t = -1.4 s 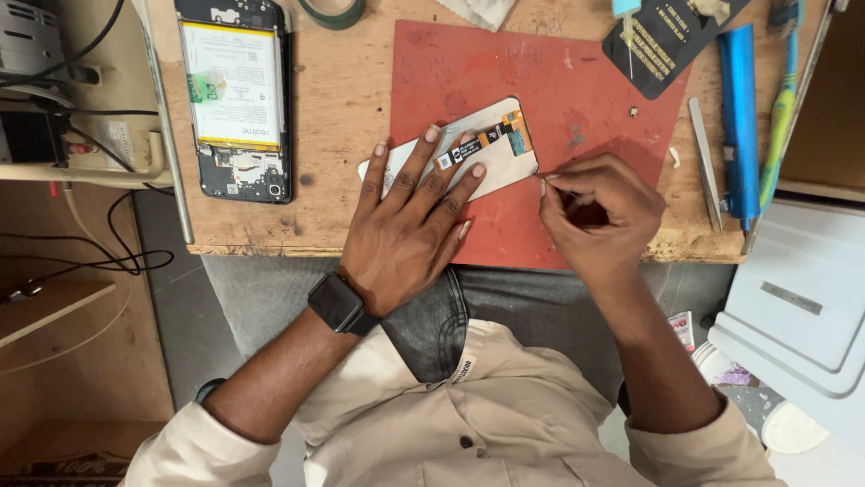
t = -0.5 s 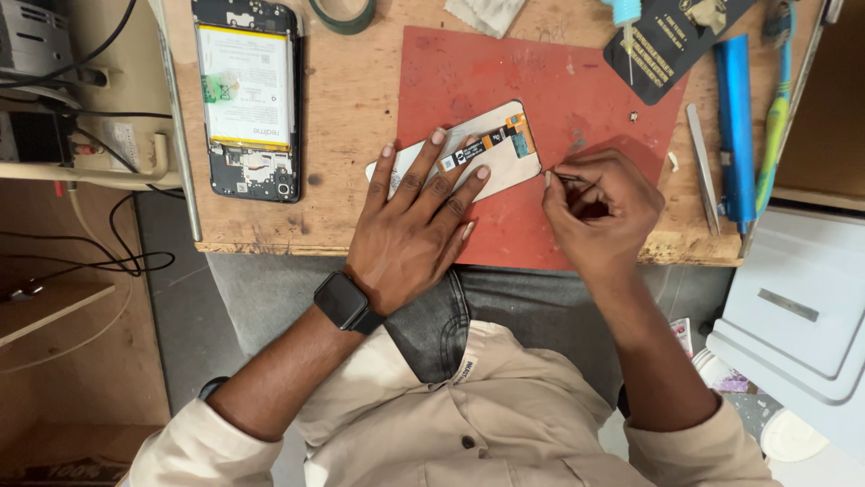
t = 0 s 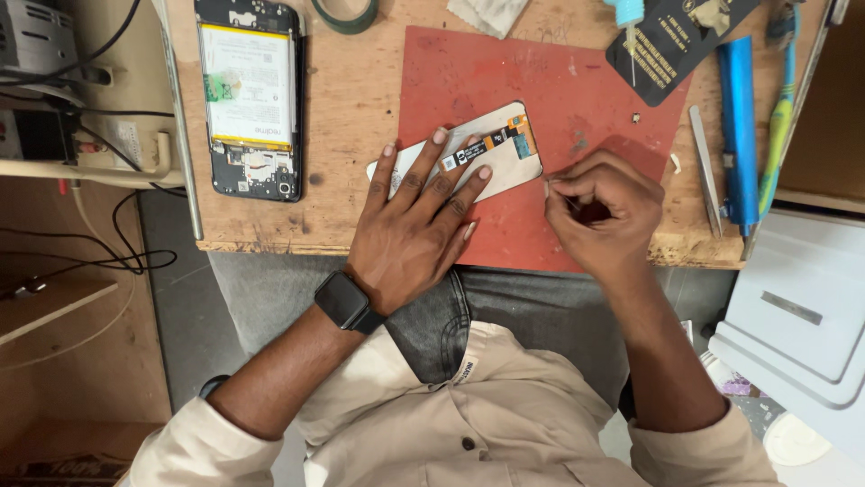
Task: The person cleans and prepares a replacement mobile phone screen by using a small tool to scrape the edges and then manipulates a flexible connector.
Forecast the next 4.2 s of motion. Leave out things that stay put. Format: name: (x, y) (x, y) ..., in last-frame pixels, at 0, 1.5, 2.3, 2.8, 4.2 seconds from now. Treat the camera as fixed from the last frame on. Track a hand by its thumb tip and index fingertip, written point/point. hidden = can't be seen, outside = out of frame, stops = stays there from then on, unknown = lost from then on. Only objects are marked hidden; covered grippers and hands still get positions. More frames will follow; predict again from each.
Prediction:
right hand: (544, 187)/(555, 191) (552, 179)/(563, 185) (559, 171)/(569, 169) (562, 176)/(559, 169) (559, 170)/(558, 164)

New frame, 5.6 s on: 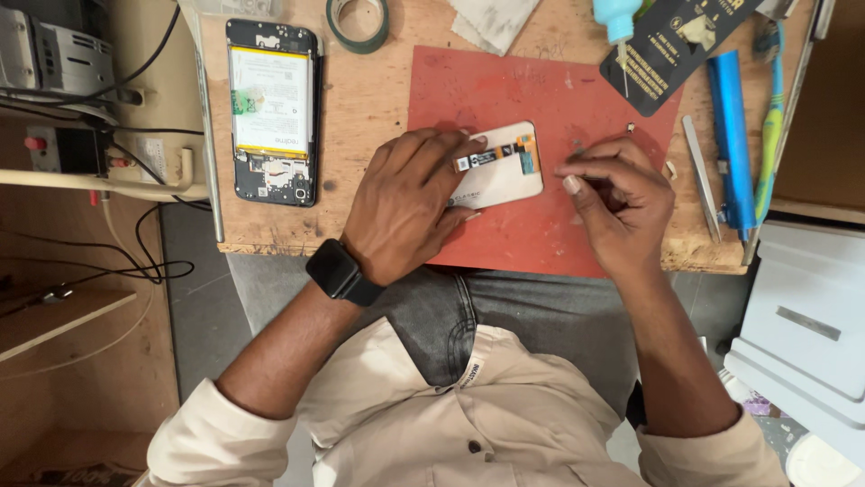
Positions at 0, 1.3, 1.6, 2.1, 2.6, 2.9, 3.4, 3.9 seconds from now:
replacement phone screen with flex cable: (459, 170) (459, 122) stops
small thin metal scraping tool: (560, 176) (528, 179) (526, 186) stops
left hand: (466, 219)/(477, 147) (491, 232)/(496, 157) stops
right hand: (571, 179)/(570, 174) (536, 184)/(549, 183) (535, 185)/(549, 187) stops

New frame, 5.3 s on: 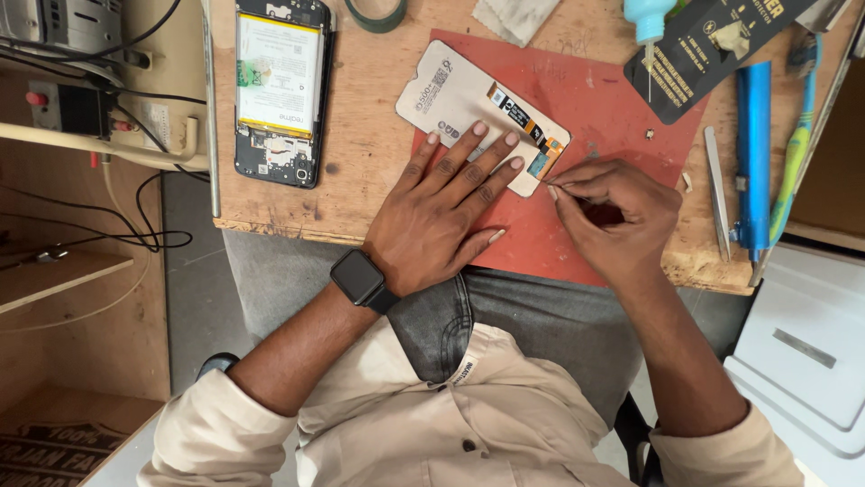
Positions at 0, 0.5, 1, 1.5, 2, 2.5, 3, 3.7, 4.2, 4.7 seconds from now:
small thin metal scraping tool: (549, 183) (553, 176) (561, 163) (569, 156) (565, 161) (561, 166) (566, 163) (569, 153) stops
right hand: (556, 183)/(571, 189) (560, 178)/(576, 184) (566, 168)/(583, 176) (571, 160)/(587, 165) (573, 160)/(588, 165) (571, 166)/(586, 168) (571, 163)/(588, 166) (575, 155)/(592, 163) (582, 150)/(597, 157) (577, 148)/(594, 153)

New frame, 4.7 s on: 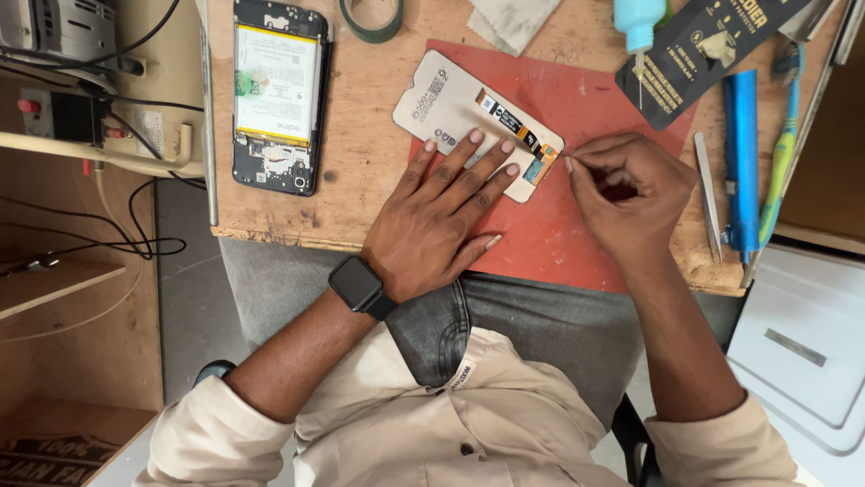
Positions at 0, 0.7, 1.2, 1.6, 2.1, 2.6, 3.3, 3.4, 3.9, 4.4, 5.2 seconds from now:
small thin metal scraping tool: (568, 156) (575, 137) (582, 142) (582, 145) (573, 156) (545, 188) (545, 192) (546, 193) (546, 193) (562, 193) (544, 196)
left hand: (499, 239)/(513, 166) (499, 243)/(513, 168) (500, 240)/(511, 166) (499, 208)/(511, 137) (453, 205)/(508, 167) (494, 243)/(530, 150) (492, 239)/(527, 153) (494, 239)/(530, 151) (491, 240)/(528, 155) (491, 242)/(530, 150) (497, 237)/(525, 151)
right hand: (572, 154)/(589, 159) (587, 133)/(595, 136) (598, 133)/(597, 137) (595, 138)/(599, 140) (583, 161)/(587, 157) (552, 182)/(559, 177) (556, 194)/(564, 199) (553, 193)/(563, 196) (553, 198)/(562, 199) (565, 194)/(571, 193) (549, 204)/(556, 199)

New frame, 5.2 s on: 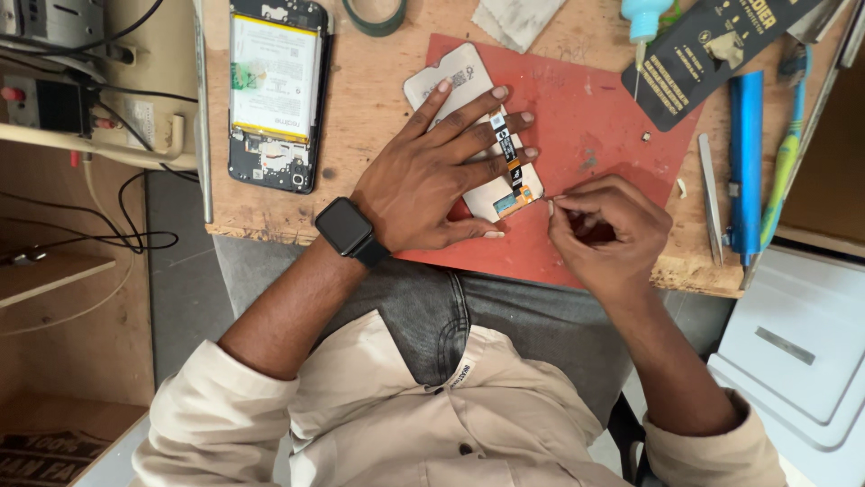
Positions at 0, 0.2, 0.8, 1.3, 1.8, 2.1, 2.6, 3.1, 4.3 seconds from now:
small thin metal scraping tool: (550, 198) (550, 199) (550, 198) (553, 195) (552, 194) (551, 197) (547, 202) (562, 179) (559, 186)
right hand: (556, 205)/(563, 201) (554, 203)/(562, 199) (556, 201)/(565, 197) (556, 202)/(566, 199) (556, 201)/(568, 198) (555, 203)/(565, 200) (548, 214)/(556, 211) (573, 192)/(572, 180) (574, 182)/(570, 179)

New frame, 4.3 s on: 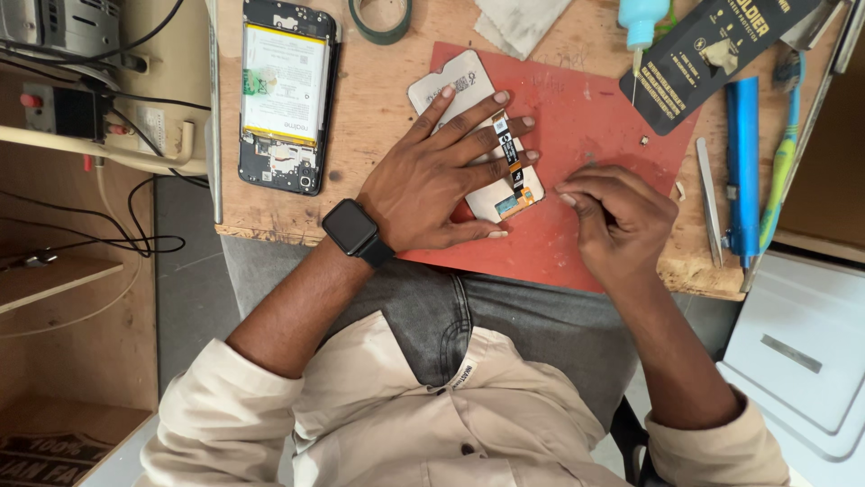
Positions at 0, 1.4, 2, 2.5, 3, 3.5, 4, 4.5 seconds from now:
small thin metal scraping tool: (558, 189) (551, 197) (546, 202) (543, 204) (544, 203) (560, 202) (554, 196) (561, 193)
right hand: (572, 185)/(568, 182) (571, 193)/(564, 190) (571, 196)/(563, 193) (565, 197)/(559, 195) (565, 196)/(559, 192) (574, 199)/(574, 190) (561, 204)/(567, 194) (568, 199)/(576, 192)

